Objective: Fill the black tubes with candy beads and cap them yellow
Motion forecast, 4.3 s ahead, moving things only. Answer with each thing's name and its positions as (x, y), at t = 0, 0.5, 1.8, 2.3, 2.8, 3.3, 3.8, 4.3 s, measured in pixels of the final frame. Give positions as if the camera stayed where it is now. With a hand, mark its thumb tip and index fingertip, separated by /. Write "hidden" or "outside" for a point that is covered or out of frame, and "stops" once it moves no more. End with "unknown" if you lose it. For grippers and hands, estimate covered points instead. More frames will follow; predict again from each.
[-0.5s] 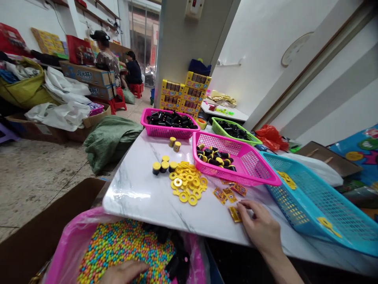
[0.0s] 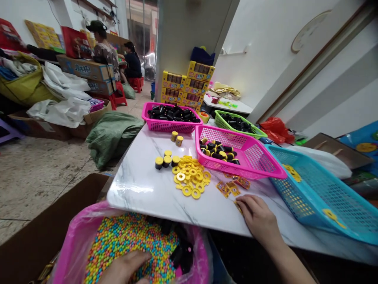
black tube: hidden hidden (144, 261) (150, 274) (153, 244) (154, 205) (155, 193) (156, 193)
yellow printed label sleeve: (239, 207) (251, 203) (237, 210) stops
right hand: (239, 201)/(238, 200) (260, 202)/(252, 197) (211, 235)/(203, 228) (182, 263)/(175, 259) (190, 259)/(182, 250) (181, 265)/(182, 264) (178, 207)/(182, 195) (175, 208)/(179, 200)

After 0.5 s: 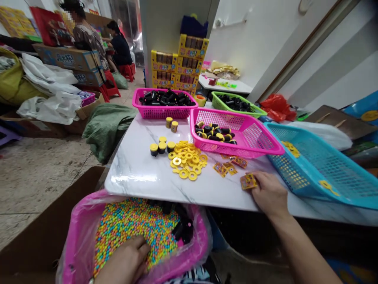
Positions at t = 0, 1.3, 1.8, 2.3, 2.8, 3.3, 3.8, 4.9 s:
black tube: hidden (148, 238) (154, 248) (152, 224) (150, 189) (152, 179) (153, 179) (149, 182)
yellow ring cap: hidden hidden hidden hidden hidden hidden (174, 188) (152, 177)
yellow printed label sleeve: (248, 181) (234, 188) stops
left hand: (142, 262)/(147, 262) (148, 236)/(153, 230) (147, 253)/(159, 245) (153, 233)/(156, 217) (149, 195)/(150, 184) (157, 185)/(153, 176) (156, 185)/(154, 177) (156, 182)/(156, 177)
right hand: (256, 179)/(249, 175) (208, 212)/(199, 206) (182, 237)/(176, 234) (191, 234)/(183, 227) (183, 239)/(183, 238) (175, 190)/(179, 178) (172, 191)/(176, 183) (148, 172)/(158, 175)

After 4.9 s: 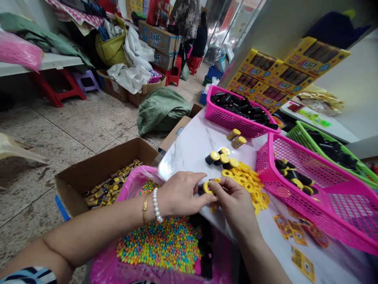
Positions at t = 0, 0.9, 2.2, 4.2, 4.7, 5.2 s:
black tube: (202, 189) (202, 190) (225, 144) (231, 145) (227, 146) (235, 142)
yellow ring cap: (209, 187) (208, 186) (219, 142) hidden hidden hidden
bunch of yellow-capped black tubes: (221, 159) (221, 159) (217, 138) stops
left hand: (214, 196)/(210, 188) (210, 195)/(210, 194) (212, 147)/(215, 136) (205, 165)/(211, 158) (206, 163)/(210, 153) (206, 162)/(210, 154)
right hand: (210, 180)/(213, 187) (221, 181)/(213, 186) (219, 147)/(220, 133) unknown

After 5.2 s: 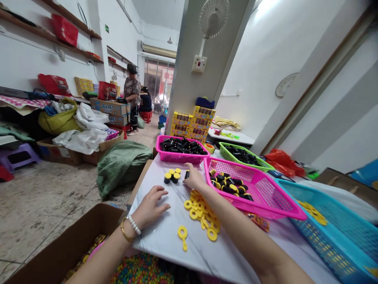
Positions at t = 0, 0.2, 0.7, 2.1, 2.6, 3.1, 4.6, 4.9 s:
yellow ring with stem: (182, 234) (182, 234) (182, 234) (176, 217) stops
left hand: (168, 205)/(170, 195) (168, 204)/(170, 195) (168, 205)/(170, 197) (178, 223)/(180, 211) (200, 277)/(198, 251) outside unknown
right hand: (182, 177)/(186, 171) (182, 176)/(185, 171) (188, 175)/(188, 166) (267, 256)/(264, 256) (215, 252)/(208, 248) (222, 263)/(217, 262) (123, 230)/(117, 220) (142, 271)/(137, 269)

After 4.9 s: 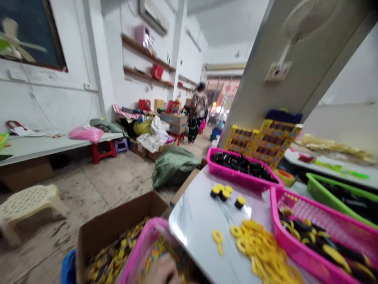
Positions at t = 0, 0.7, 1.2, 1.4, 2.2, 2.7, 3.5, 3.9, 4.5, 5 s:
yellow printed label sleeve: hidden (185, 283) outside outside outside outside outside outside outside outside
left hand: (184, 269)/(184, 278) (174, 270)/(173, 281) outside outside (178, 280)/outside outside outside outside outside outside
right hand: (179, 258)/(175, 254) (185, 283)/outside outside outside outside outside outside outside unknown

